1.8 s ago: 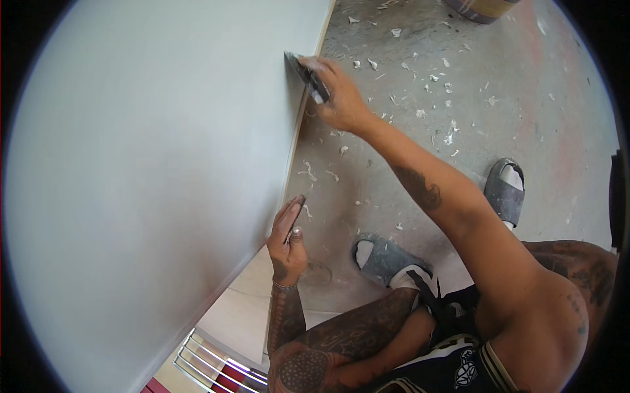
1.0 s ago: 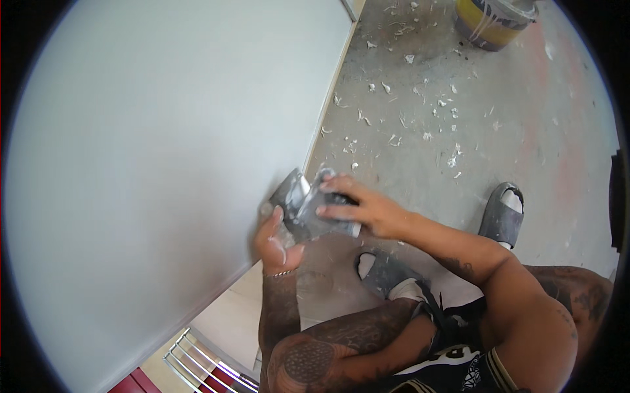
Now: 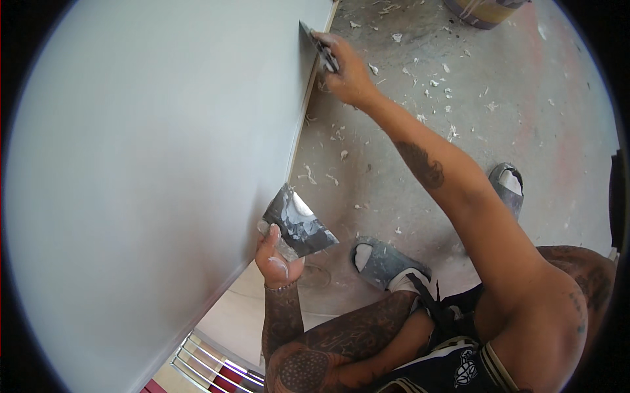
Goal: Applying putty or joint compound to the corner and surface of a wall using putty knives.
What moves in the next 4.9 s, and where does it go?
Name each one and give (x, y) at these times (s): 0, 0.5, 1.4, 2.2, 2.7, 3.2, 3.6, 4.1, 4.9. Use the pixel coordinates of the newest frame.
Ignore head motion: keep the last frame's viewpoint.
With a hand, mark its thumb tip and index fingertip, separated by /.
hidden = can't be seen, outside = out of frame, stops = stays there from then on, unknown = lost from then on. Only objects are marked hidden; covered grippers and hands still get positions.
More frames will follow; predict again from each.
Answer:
shiny metal putty scraper: (317, 45) (297, 125) (340, 147) (351, 5) (346, 2) (336, 7) (315, 52) (301, 149) outside
putty-smeared metal scraper: (298, 224) (293, 224) (256, 204) (305, 210) (304, 213) (303, 217) (297, 218) (296, 210) (317, 216)
left hand: (272, 229)/(278, 205) (268, 230)/(272, 206) (250, 234)/(242, 204) (301, 223)/(303, 209) (304, 225)/(305, 209) (305, 223)/(305, 206) (300, 225)/(299, 205) (276, 224)/(281, 210) (292, 220)/(298, 199)
right hand: (332, 67)/(317, 36) (310, 146)/(297, 114) (354, 157)/(341, 151) (356, 18)/(349, 11) (352, 11)/outside (338, 23)/(333, 1) (321, 72)/(314, 42) (324, 168)/(300, 145) (357, 16)/(353, 5)

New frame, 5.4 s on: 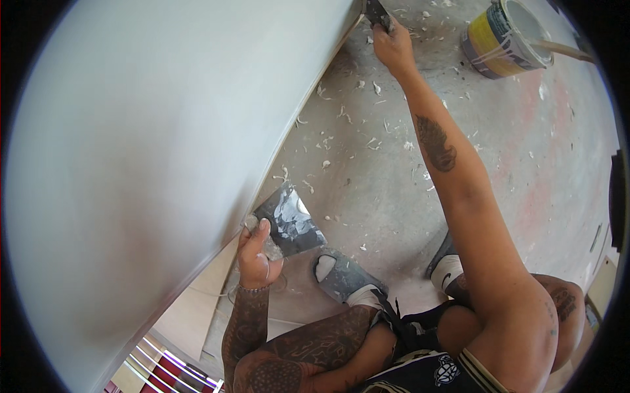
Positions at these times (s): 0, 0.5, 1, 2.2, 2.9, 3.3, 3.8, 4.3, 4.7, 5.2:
shiny metal putty scraper: (377, 13) (356, 28) (313, 93) (387, 30) (355, 35) (382, 16) (347, 49) (297, 154) (342, 186) (439, 135)
putty-smeared metal scraper: (288, 221) (291, 217) (287, 217) (319, 222) (306, 220) (307, 222) (301, 219) (288, 205) (286, 192) (330, 189)
left hand: (260, 223)/(266, 206) (264, 218)/(272, 202) (260, 219)/(266, 201) (295, 217)/(306, 204) (282, 219)/(292, 205) (285, 220)/(294, 202) (280, 222)/(286, 202) (266, 210)/(274, 195) (260, 187)/(273, 170) (324, 218)/(331, 201)
right hand: (376, 23)/(374, 13) (351, 47)/(354, 19) (317, 114)/(315, 81) (385, 48)/(382, 33) (348, 56)/(351, 34) (379, 32)/(378, 19) (347, 69)/(346, 40) (307, 160)/(300, 132) (359, 186)/(329, 173) (464, 146)/(423, 118)

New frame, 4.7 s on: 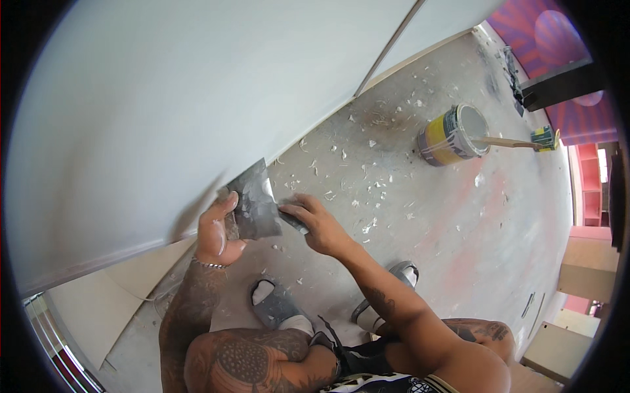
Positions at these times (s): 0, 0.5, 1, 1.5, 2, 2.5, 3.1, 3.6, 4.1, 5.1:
shiny metal putty scraper: (292, 219) (384, 171) (326, 212) (363, 177) hidden hidden hidden hidden hidden hidden
putty-smeared metal scraper: (253, 202) (295, 203) (275, 203) (293, 192) (303, 203) (297, 204) (300, 204) (299, 206) (300, 204) (308, 182)
left hand: (234, 191)/(249, 182) (283, 227)/(294, 211) (253, 185)/(283, 177) (274, 172)/(293, 165) (284, 190)/(301, 178) (279, 191)/(296, 179) (283, 193)/(299, 179) (283, 193)/(301, 180) (284, 191)/(301, 179) (276, 161)/(304, 147)
right hand: (306, 224)/(286, 205) (400, 180)/(375, 160) (327, 251)/(297, 250) (398, 208)/(357, 195) unknown

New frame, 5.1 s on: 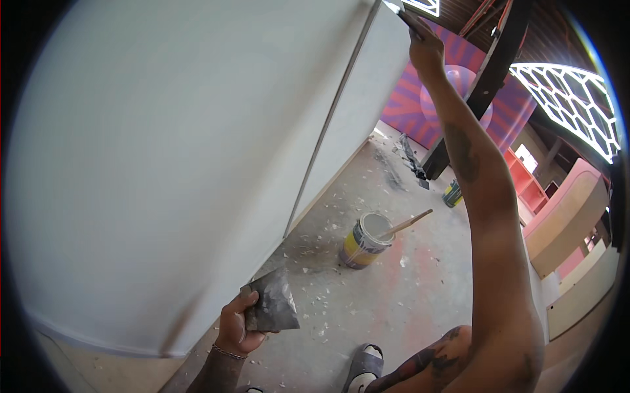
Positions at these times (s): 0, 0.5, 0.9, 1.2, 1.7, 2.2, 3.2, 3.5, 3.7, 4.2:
shiny metal putty scraper: (406, 20) (350, 172) (330, 274) (311, 287) (416, 30) outside outside (380, 14) (372, 30) (344, 243)
putty-smeared metal scraper: (271, 302) (276, 302) (248, 275) (264, 280) (276, 299) (277, 302) (277, 304) (277, 305) (277, 305) (293, 265)
left hand: (250, 292)/(263, 283) (255, 294)/(266, 285) (230, 281)/(230, 262) (257, 285)/(256, 263) (262, 298)/(266, 283) (263, 299)/(270, 288) (264, 301)/(273, 293) (265, 301)/(273, 295) (264, 302)/(273, 295) (271, 257)/(285, 252)
right hand: (412, 36)/(398, 20) (365, 185)/(350, 168) (342, 278)/(333, 268) (325, 284)/(315, 279) (419, 41)/(419, 36) (392, 11)/outside (397, 8)/outside (388, 22)/(387, 5) (381, 38)/(379, 19) (355, 252)/(337, 235)

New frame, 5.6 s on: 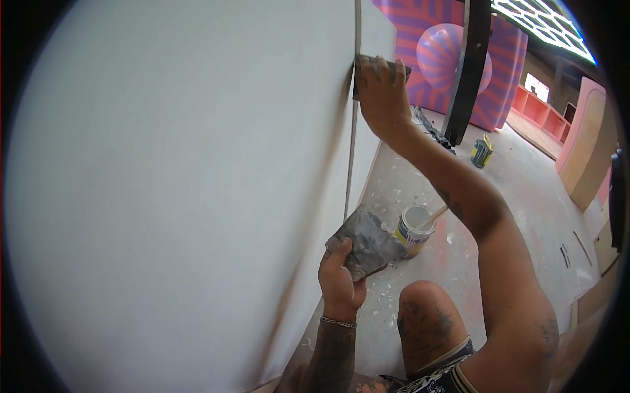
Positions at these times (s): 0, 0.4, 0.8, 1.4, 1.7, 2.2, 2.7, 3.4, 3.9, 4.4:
shiny metal putty scraper: (374, 75) (386, 233) (385, 14) (398, 165) (417, 222) (413, 141) outside outside outside outside
putty-smeared metal scraper: (365, 244) (360, 242) (369, 236) (373, 233) (357, 223) (365, 239) (362, 239) stops
left hand: (347, 242)/(352, 228) (337, 241)/(348, 230) (346, 234)/(354, 221) (350, 233)/(359, 221) (342, 230)/(341, 214) (356, 235)/(357, 219) (352, 237)/(352, 224) stops
right hand: (368, 90)/(362, 65) (401, 233)/(375, 220) (404, 30)/(384, 13) (402, 182)/(393, 163) (422, 231)/(416, 221) (427, 140)/(418, 132) outside outside outside (373, 9)/outside

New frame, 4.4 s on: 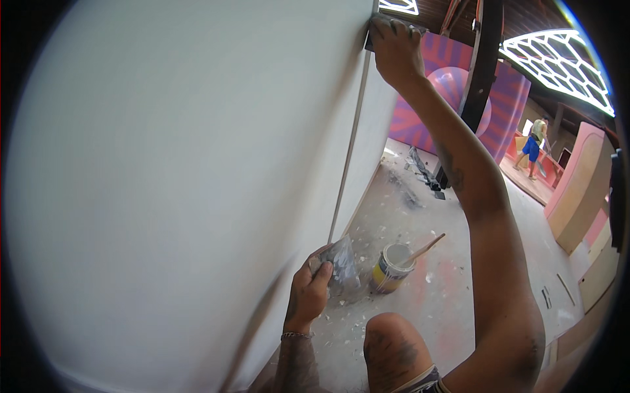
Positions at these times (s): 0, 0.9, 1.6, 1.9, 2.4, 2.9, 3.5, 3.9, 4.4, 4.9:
shiny metal putty scraper: (379, 32) (371, 250) outside (374, 30) (376, 106) (378, 206) (382, 57) (367, 269) (364, 262) (392, 55)
putty-smeared metal scraper: (338, 269) (329, 263) (334, 263) (331, 263) (332, 262) (321, 263) (338, 263) (329, 261) (329, 258) (333, 262)
left hand: (327, 263)/(330, 249) (310, 259)/(322, 249) (314, 258)/(323, 246) (311, 258)/(321, 247) (312, 259)/(320, 247) (303, 258)/(311, 250) (323, 257)/(331, 249) (311, 258)/(319, 250) (329, 259)/(331, 244) (320, 262)/(325, 249)
right hand: (383, 45)/(375, 26) (386, 267)/(369, 260) (376, 3)/outside (376, 42)/(373, 23) (367, 125)/(364, 104) (397, 207)/(376, 198) (399, 69)/(385, 52) (385, 266)/(370, 256) (381, 254)/(373, 250) (379, 69)/(378, 48)

